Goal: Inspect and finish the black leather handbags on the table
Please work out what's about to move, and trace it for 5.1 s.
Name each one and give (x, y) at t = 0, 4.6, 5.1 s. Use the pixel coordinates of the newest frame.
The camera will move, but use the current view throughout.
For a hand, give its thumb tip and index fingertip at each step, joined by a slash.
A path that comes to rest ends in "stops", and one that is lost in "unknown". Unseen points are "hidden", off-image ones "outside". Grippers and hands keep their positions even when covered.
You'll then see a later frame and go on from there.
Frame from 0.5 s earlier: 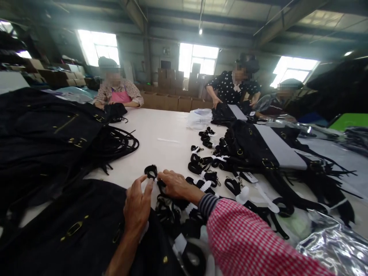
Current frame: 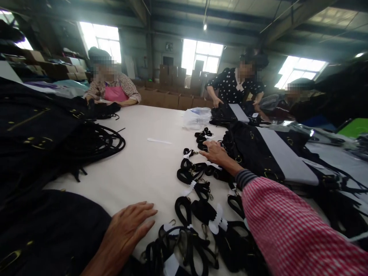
bunch of rolled black straps: (204, 203) (191, 193) (191, 193)
right hand: (201, 155)/(203, 149) (197, 143)/(199, 138) (210, 142)/(209, 142)

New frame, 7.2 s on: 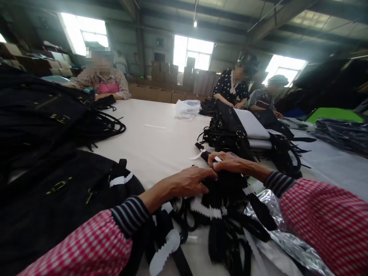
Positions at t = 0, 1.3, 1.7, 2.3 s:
bunch of rolled black straps: (221, 195) (205, 183) (202, 184) (202, 184)
left hand: (206, 192)/(218, 179) outside outside outside
right hand: (214, 170)/(212, 169) (210, 185)/(202, 172) (138, 189)/(146, 177) (171, 182)/(170, 166)

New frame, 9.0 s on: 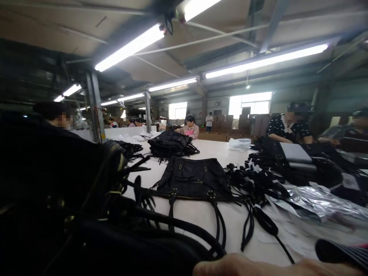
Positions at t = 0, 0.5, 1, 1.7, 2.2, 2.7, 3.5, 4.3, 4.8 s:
bundle of black leather handbags: hidden (180, 145) (184, 167) (189, 168) (193, 173) (181, 159) stops
black leather handbag with gold buckles: hidden hidden hidden hidden (186, 158) (189, 190) (188, 198) (197, 200) (195, 209)

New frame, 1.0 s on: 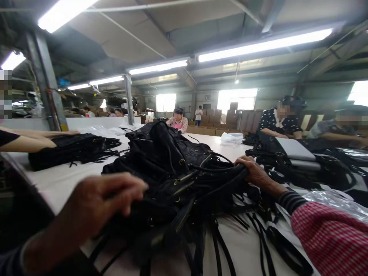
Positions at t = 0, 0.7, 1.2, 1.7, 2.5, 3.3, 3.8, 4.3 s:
bundle of black leather handbags: (170, 180) (179, 182) (187, 196) (159, 178) stops
black leather handbag with gold buckles: hidden hidden (175, 159) (179, 227) (177, 229) (193, 235) (189, 260) (182, 237)
left hand: (140, 164)/(144, 168) (157, 169)/(166, 164) (173, 152)/(166, 156) outside (196, 237)/(201, 213) (244, 203)/(251, 180) (215, 206)/(220, 204) (173, 173)/(184, 158)
right hand: (242, 170)/(236, 170) (249, 204)/(241, 180) (241, 236)/(227, 202) (237, 226)/(226, 207) (244, 231)/(235, 199) (253, 216)/(237, 206) (244, 222)/(233, 216) (241, 217)/(230, 212)

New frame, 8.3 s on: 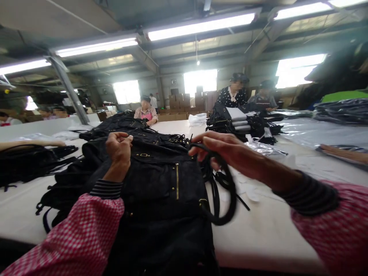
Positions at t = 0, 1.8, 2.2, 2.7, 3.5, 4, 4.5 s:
black leather handbag with gold buckles: (158, 199) (144, 180) (144, 178) (143, 174) (143, 176) (148, 171) (171, 162)
left hand: (133, 136)/(127, 135) (200, 158)/(195, 154) (196, 143)/(189, 151) (189, 135)/(188, 145) (190, 132)/(190, 147) (191, 133)/(190, 146) (187, 139)/(185, 147)
right hand: (200, 145)/(190, 147) (195, 198)/(189, 190) (202, 157)/(198, 154) (191, 145)/(188, 140) (195, 140)/(192, 137) (195, 143)/(193, 141) (197, 156)/(196, 158)

